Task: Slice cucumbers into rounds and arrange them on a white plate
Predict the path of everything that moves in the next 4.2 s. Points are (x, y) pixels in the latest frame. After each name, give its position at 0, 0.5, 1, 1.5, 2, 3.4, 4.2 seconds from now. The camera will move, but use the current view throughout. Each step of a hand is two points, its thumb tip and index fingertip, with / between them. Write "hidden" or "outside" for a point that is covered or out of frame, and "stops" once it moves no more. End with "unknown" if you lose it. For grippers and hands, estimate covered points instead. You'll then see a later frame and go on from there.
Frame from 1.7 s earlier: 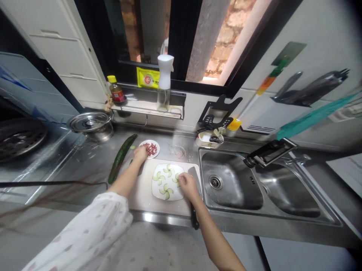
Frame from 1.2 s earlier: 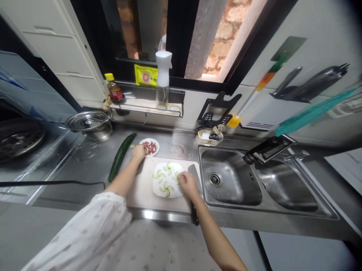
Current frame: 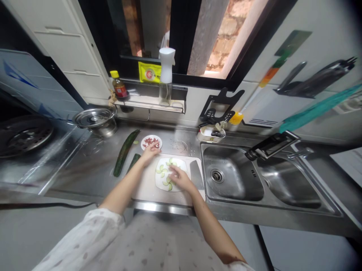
left hand: (159, 148)/(157, 142) (166, 162)/(165, 158) (166, 166)/(165, 162) (161, 164)/(162, 161) (157, 169)/(159, 168) stops
right hand: (170, 175)/(168, 167) (173, 167)/(171, 166) (168, 167)/(167, 167) (168, 167)/(167, 168) (163, 169)/(164, 172) stops

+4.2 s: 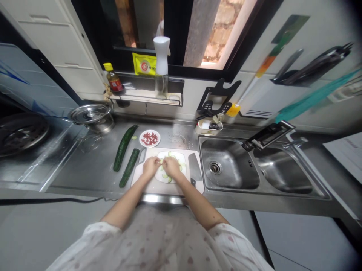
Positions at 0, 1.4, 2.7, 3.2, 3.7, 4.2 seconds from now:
white plate with arranged cucumber slices: (170, 167) (170, 167) (170, 169) (171, 169) (172, 168) (175, 182)
left hand: (159, 163)/(159, 161) (158, 163)/(159, 161) (157, 175)/(157, 170) (158, 177)/(158, 171) (158, 177)/(157, 169) (159, 190)/(156, 181)
right hand: (164, 162)/(164, 164) (164, 163)/(164, 165) (186, 166)/(185, 166) (185, 175)/(186, 171) (189, 175)/(187, 170) (190, 187)/(188, 184)

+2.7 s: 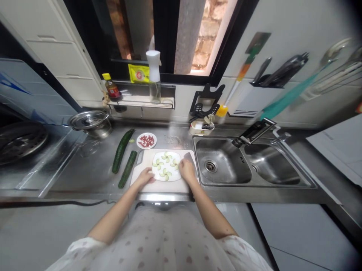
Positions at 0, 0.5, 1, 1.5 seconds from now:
white plate with arranged cucumber slices: (166, 166) (168, 167) (168, 165) (171, 177)
left hand: (155, 174)/(154, 169) (155, 176)/(156, 170) (156, 174)/(154, 168) (156, 186)/(154, 179)
right hand: (182, 164)/(181, 164) (182, 172)/(182, 170) (185, 172)/(183, 167) (186, 182)/(184, 180)

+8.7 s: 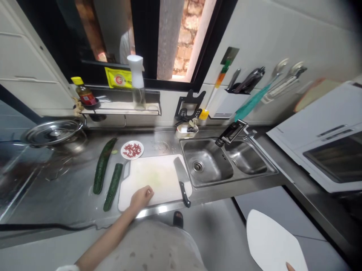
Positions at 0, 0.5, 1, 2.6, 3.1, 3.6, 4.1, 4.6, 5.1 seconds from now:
empty white square plate: hidden (226, 195) (187, 164) (162, 146) stops
left hand: (151, 191)/(151, 194) (154, 190)/(155, 190) (145, 150)/(131, 144) (153, 154)/(151, 153) (152, 153)/(151, 153) (151, 154)/(150, 153) (151, 154)/(150, 152) (135, 162)/(135, 159) (122, 174)/(115, 170)

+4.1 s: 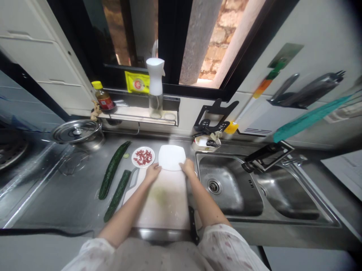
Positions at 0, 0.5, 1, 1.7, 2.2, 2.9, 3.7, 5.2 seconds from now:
cut length of cucumber: (118, 195) (118, 195) (118, 191) (121, 191) (137, 203) (137, 206) (138, 203) (138, 203)
black-handled kitchen knife: (191, 207) (191, 207) (192, 204) (192, 204) (195, 198) (183, 198) (165, 197) (161, 192)
left hand: (160, 167)/(160, 164) (142, 174)/(143, 170) (128, 184)/(122, 177) (128, 188)/(127, 180) (146, 201)/(148, 190) (150, 204)/(153, 190) (154, 198)/(159, 190) (153, 197)/(159, 189)
right hand: (180, 164)/(183, 162) (189, 180)/(190, 179) (188, 206)/(193, 206) (188, 210)/(190, 206) (196, 209)/(195, 202) (185, 206)/(184, 204) (169, 205)/(168, 199) (165, 201)/(162, 194)

